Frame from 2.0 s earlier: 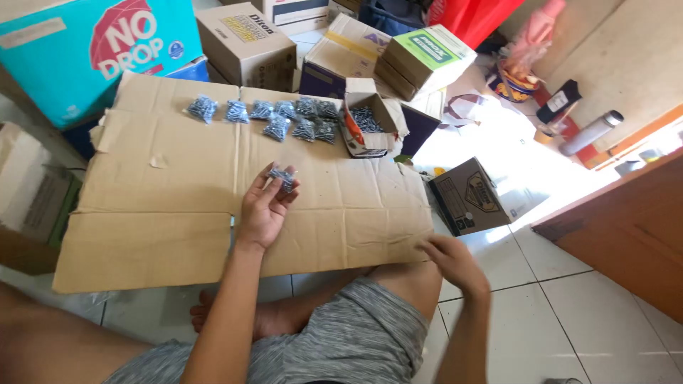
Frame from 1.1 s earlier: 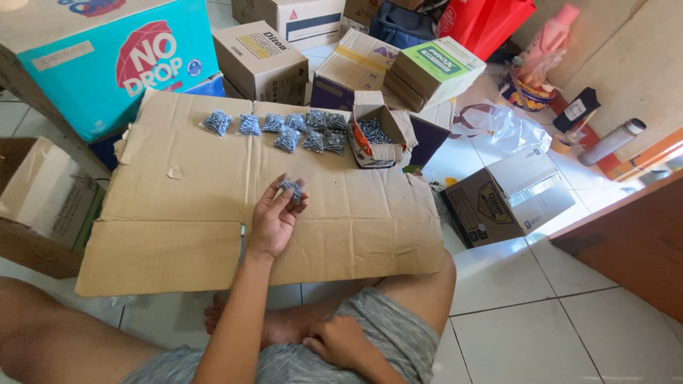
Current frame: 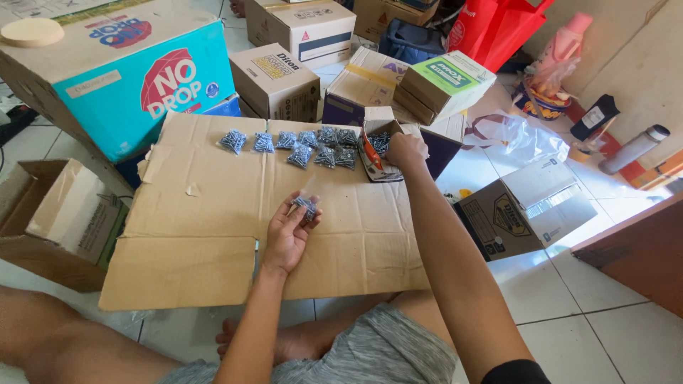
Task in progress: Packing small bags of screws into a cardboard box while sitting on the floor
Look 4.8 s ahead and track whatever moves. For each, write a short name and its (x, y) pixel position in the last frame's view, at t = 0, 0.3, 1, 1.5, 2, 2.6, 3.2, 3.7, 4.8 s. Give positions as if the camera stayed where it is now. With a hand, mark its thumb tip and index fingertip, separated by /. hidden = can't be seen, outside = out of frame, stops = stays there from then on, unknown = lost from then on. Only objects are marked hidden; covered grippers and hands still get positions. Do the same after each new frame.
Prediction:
left hand: (303, 210)/(299, 193) (304, 209)/(300, 192) (305, 210)/(301, 193) (309, 210)/(307, 193) (310, 210)/(310, 193) (310, 210)/(310, 193) (310, 210)/(307, 193) (308, 210)/(306, 193) (317, 214)/(309, 192)
right hand: (385, 155)/(398, 145) (388, 153)/(397, 149) (392, 155)/(397, 152) (377, 189)/(379, 178) (340, 181)/(336, 177) (333, 185)/(318, 177) (339, 188)/(330, 186) (400, 158)/(400, 146) (380, 147)/(379, 146)

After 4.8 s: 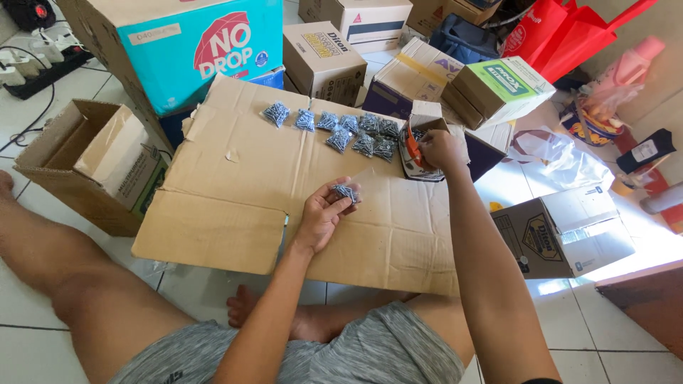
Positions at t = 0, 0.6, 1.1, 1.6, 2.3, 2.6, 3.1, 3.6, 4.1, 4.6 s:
right hand: (422, 143)/(420, 143) (384, 168)/(381, 165) (369, 190)/(365, 183) (357, 202)/(351, 198) (416, 151)/(422, 151) (417, 153)/(431, 145) (425, 143)/(427, 141) (381, 164)/(382, 162) (367, 189)/(359, 182) (354, 191)/(348, 183)

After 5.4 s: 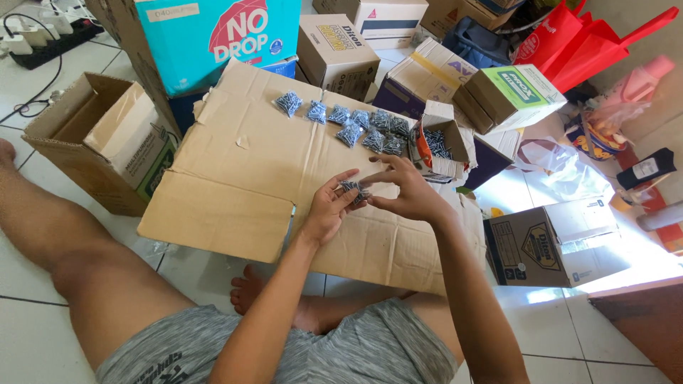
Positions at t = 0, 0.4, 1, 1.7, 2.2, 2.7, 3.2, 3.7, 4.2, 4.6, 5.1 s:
right hand: (367, 202)/(363, 186) (365, 205)/(359, 193) (361, 204)/(356, 186) (359, 199)/(354, 184) (360, 183)/(353, 178) (365, 180)/(364, 180) (423, 131)/(423, 125) (426, 152)/(425, 147) (427, 148)/(427, 148) (435, 145)/(436, 144) (412, 149)/(408, 143)

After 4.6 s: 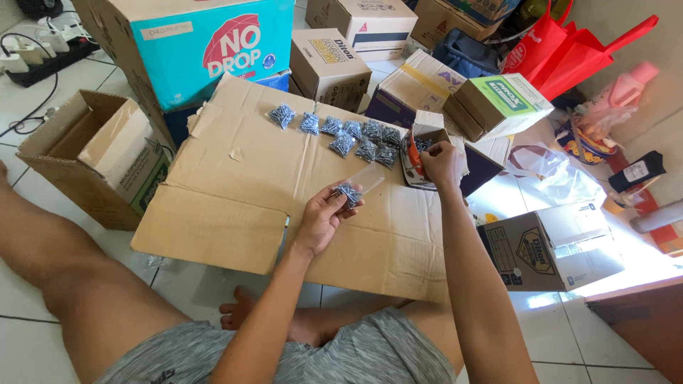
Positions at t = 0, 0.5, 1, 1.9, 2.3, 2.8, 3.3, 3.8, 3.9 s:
right hand: (427, 153)/(428, 152) (404, 157)/(400, 151) (367, 183)/(363, 183) (355, 187)/(350, 186) (360, 180)/(356, 190) (398, 150)/(397, 141) (411, 165)/(432, 155) (424, 160)/(430, 162) (426, 159)/(427, 160)

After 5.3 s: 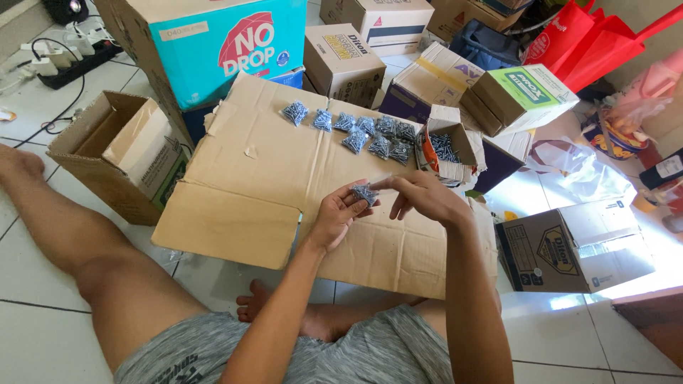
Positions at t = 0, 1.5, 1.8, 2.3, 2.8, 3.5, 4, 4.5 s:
left hand: (367, 203)/(366, 181) (362, 196)/(367, 182) (363, 196)/(367, 182) (351, 188)/(353, 174) (356, 191)/(357, 173) (363, 197)/(361, 179) stops
right hand: (386, 180)/(373, 186) (380, 185)/(374, 195) (386, 178)/(383, 186) (435, 157)/(461, 151) (446, 158)/(459, 152) (435, 149)/(442, 145) (397, 163)/(398, 156) (369, 180)/(363, 185)

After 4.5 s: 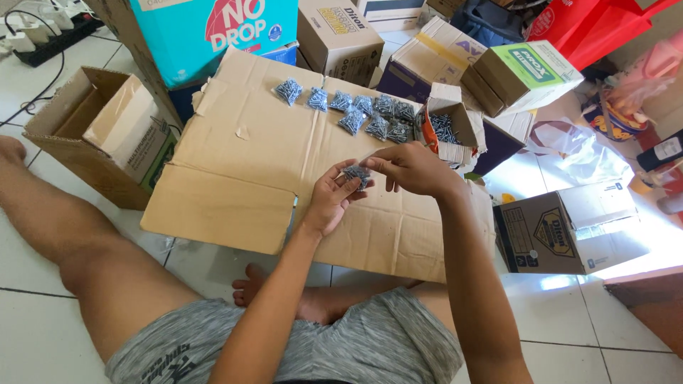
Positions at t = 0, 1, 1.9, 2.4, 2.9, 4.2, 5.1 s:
left hand: (358, 180)/(354, 160) (359, 180)/(356, 160) (366, 193)/(357, 161) (365, 186)/(359, 159) (357, 178)/(358, 158) stops
right hand: (367, 162)/(360, 168) (367, 167)/(362, 166) (433, 142)/(447, 133) (440, 138)/(442, 138) (437, 139)/(444, 138) (412, 146)/(425, 135) (374, 177)/(369, 173)

